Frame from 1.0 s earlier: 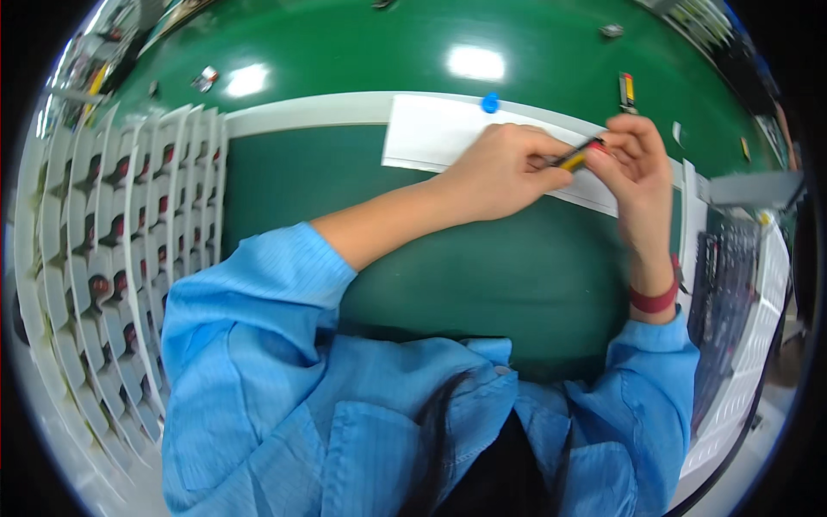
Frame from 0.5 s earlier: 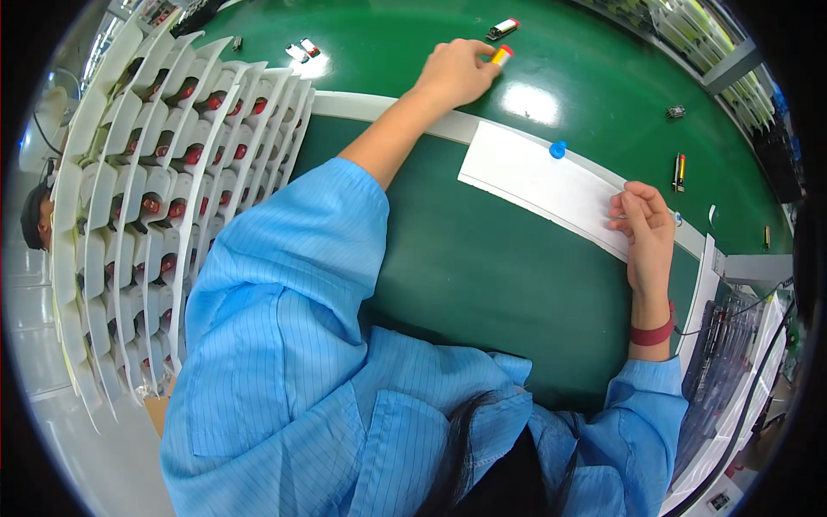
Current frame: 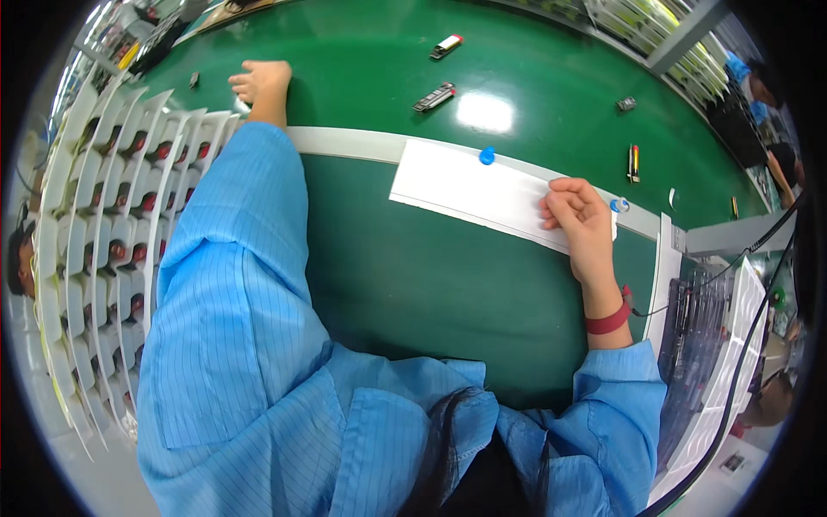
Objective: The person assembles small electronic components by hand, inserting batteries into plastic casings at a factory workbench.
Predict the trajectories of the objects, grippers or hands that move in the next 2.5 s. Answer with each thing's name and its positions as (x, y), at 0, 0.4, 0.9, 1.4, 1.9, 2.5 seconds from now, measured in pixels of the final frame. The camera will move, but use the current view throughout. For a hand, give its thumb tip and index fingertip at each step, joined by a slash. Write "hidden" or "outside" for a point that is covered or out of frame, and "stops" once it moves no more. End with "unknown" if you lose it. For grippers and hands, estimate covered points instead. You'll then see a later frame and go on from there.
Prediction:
black plastic casing with yellow battery: (323, 49) (377, 33) (406, 90) (422, 88) (574, 205) (563, 182)
long white paper sheet: (498, 193) (498, 193) (498, 193) (491, 197) (512, 194) (524, 210)
left hand: (271, 62)/(245, 60) (354, 28)/(340, 9) (384, 104)/(388, 99) (406, 92)/(399, 80) (558, 197)/(567, 204) (549, 175)/(557, 183)
right hand: (554, 197)/(552, 189) (561, 193)/(558, 185) (593, 227)/(589, 211) (569, 239)/(561, 219) (582, 218)/(578, 205) (587, 220)/(591, 205)

